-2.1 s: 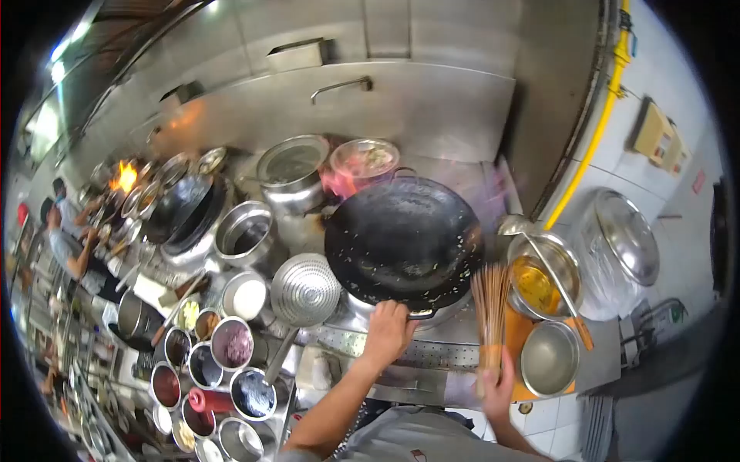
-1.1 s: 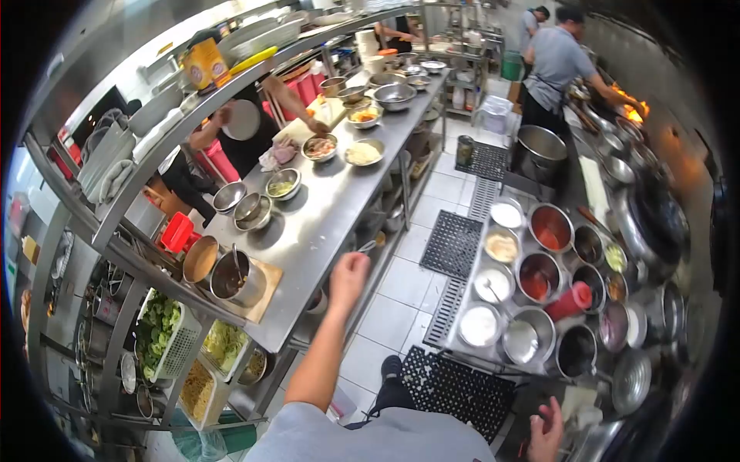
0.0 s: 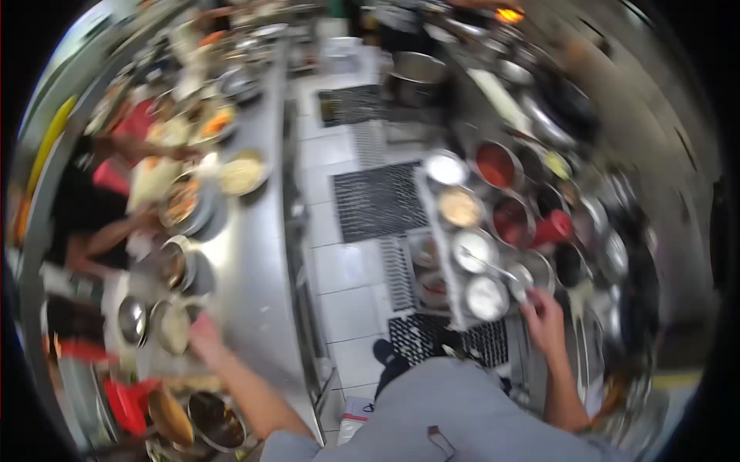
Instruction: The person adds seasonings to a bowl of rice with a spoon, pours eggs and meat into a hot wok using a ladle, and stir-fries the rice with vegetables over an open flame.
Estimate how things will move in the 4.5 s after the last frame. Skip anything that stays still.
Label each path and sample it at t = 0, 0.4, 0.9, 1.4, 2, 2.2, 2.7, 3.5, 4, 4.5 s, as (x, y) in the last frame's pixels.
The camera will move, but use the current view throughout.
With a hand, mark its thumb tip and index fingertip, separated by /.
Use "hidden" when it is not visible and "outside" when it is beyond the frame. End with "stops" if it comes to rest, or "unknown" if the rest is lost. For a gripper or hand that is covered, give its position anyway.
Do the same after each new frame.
steel rice bowl: (176, 327) (187, 330) (356, 310) (412, 297) (433, 260) (444, 261) (426, 291) (512, 304) (623, 286) (619, 259)
metal seasoning spoon: (491, 267) (494, 267) (515, 224) (481, 212) (495, 223) (507, 227) (492, 261) hidden hidden hidden
left hand: (186, 318)/(193, 307) (199, 343)/(199, 339) (337, 351)/(331, 347) (385, 336)/(381, 334) (402, 294)/(400, 296) (410, 294)/(409, 298) (396, 319)/(394, 322) (467, 324)/(462, 320) (601, 288)/(600, 284) (611, 259)/(601, 258)
right hand: (529, 307)/(532, 292) (513, 282)/(521, 274) (536, 231)/(536, 230) (502, 208)/(500, 210) (533, 217)/(530, 219) (534, 233)/(532, 233) (516, 267)/(515, 268) (536, 297)/(538, 288) (638, 404)/(644, 400) (641, 419)/(641, 418)

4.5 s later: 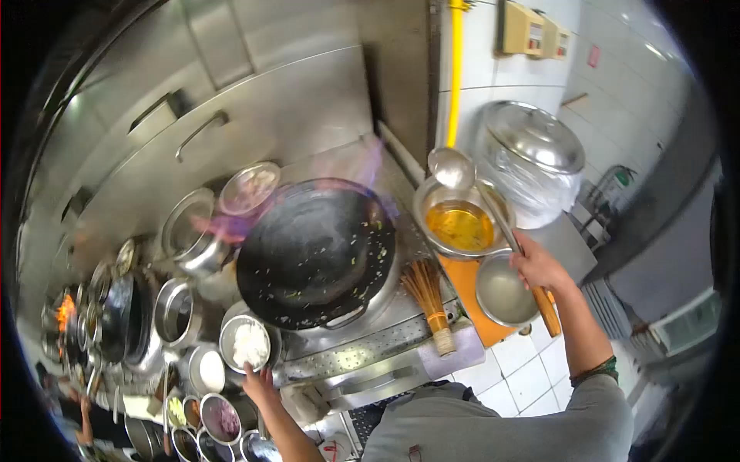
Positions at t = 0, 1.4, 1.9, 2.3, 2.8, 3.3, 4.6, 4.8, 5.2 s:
long steel ladle with wooden handle: (499, 222) (374, 233) (484, 219) (425, 263) (354, 397) outside hidden hidden hidden
left hand: (245, 362)/(251, 364) (350, 455)/(344, 455) outside outside outside unknown
right hand: (514, 257)/(512, 237) (398, 260)/(389, 239) (502, 247)/(494, 226) (447, 301)/(442, 272) (317, 392)/(288, 392) outside unknown

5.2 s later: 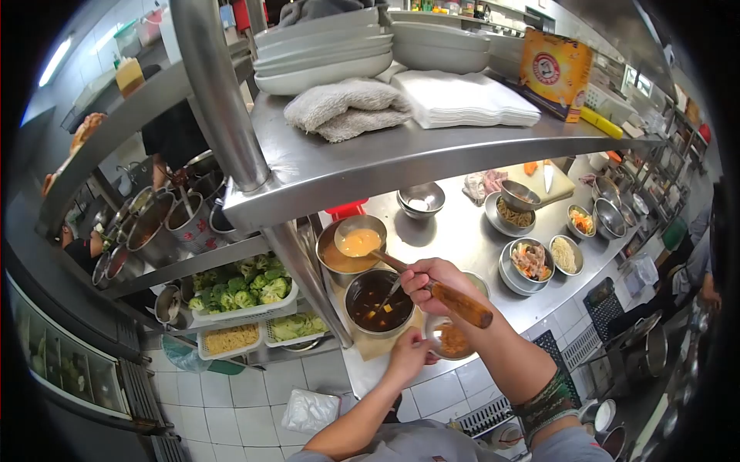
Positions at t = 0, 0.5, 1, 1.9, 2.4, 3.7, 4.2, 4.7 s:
long steel ladle with wooden handle: (401, 267) (434, 284) outside hidden hidden hidden hidden hidden
small steel meat bowl: (452, 334) (392, 288) (559, 385) hidden hidden hidden hidden hidden
left hand: (433, 339)/(427, 343) (376, 295)/(373, 298) (524, 359)/(518, 360) unknown
right hand: (411, 269)/(410, 268) (444, 287)/(449, 292) outside unknown

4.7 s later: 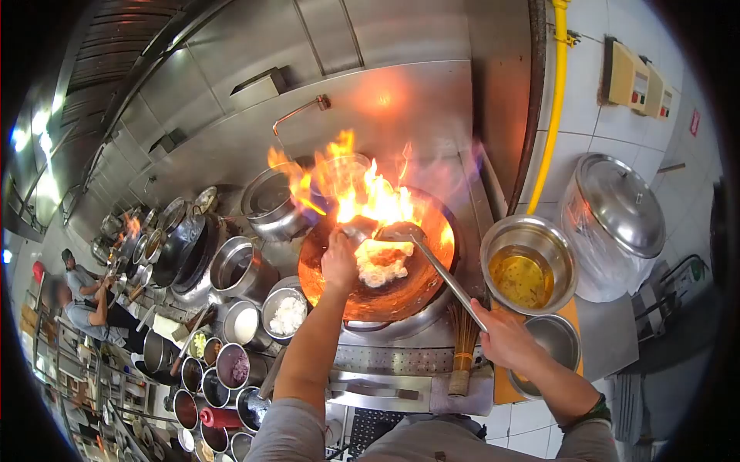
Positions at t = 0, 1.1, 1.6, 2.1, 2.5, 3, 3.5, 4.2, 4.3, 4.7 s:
large black wok: (377, 254) (377, 254) (377, 254) (377, 254) (377, 254) (377, 254) (378, 267) (373, 269) (368, 272) (371, 258)
long steel ladle with wooden handle: (451, 283) (423, 254) (399, 290) (418, 286) (436, 276) (431, 275) (432, 271) (433, 264) (445, 274) (407, 281)
small steel meat bowl: (357, 231) outside hidden hidden hidden hidden hidden hidden hidden hidden
left hand: (345, 249)/(343, 243) outside outside outside (415, 409)/(406, 398) (379, 360)/(370, 344) (372, 359)/(364, 357) (366, 357)/(358, 357) (359, 347)/(351, 347) (311, 327)/(301, 320)
right hand: (485, 334)/(477, 301) (447, 246)/(441, 244) (413, 320)/(411, 295) (457, 320)/(443, 296) (476, 321)/(463, 287) (486, 310)/(462, 286) (494, 305)/(467, 283) (498, 299)/(476, 275) (499, 305)/(478, 277) (418, 321)/(424, 297)

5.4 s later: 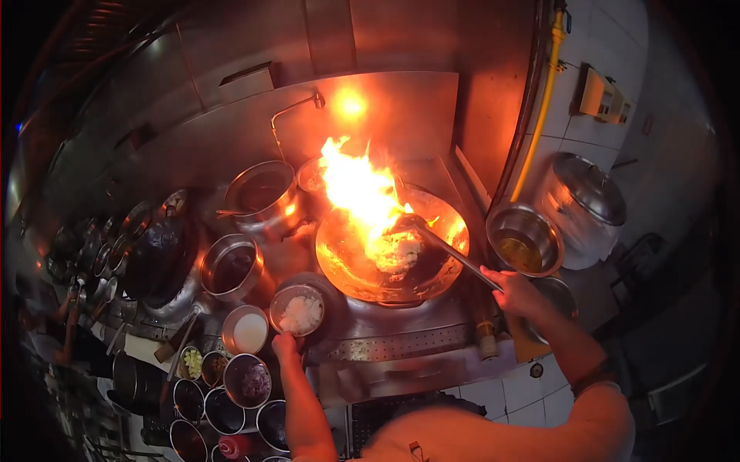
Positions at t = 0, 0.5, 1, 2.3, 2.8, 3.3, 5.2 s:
steel rice bowl: (297, 311) (316, 262) (388, 210) hidden hidden hidden hidden
long steel ladle with wooden handle: (460, 258) (479, 252) (516, 259) hidden hidden (413, 197) hidden
left hand: (289, 331)/(293, 332) (296, 288)/(298, 293) (369, 229)/(369, 217) unknown
right hand: (497, 293)/(484, 268) (522, 281)/(503, 259) (564, 298)/(550, 273) unknown

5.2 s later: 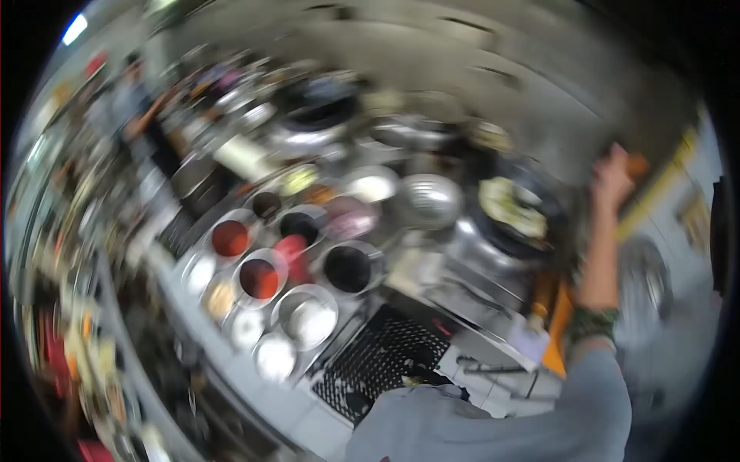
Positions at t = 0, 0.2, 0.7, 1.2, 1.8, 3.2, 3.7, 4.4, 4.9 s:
large black wok: (517, 206) (517, 206) (533, 206) (529, 199) (528, 194) (526, 195) (530, 204) (523, 199) (527, 196)
long steel ladle with wooden handle: hidden (556, 183) (583, 185) (577, 175) (578, 171) (580, 180) (584, 173) (574, 171) (574, 170)
left hand: (204, 447)/(203, 443) (373, 333)/(360, 315) (539, 247)/(537, 241) (518, 254)/(515, 250) (519, 235)/(516, 230) (518, 241)/(516, 235) (528, 247)/(523, 240) (509, 264)/(505, 258) (518, 239)/(516, 232)
right hand: (615, 152)/(611, 157) (584, 140)/(582, 152) (604, 135)/(605, 143) (597, 139)/(598, 151) (601, 138)/(603, 151) (603, 149)/(604, 164) (602, 130)/(605, 139) (590, 132)/(590, 145) (593, 138)/(594, 152)

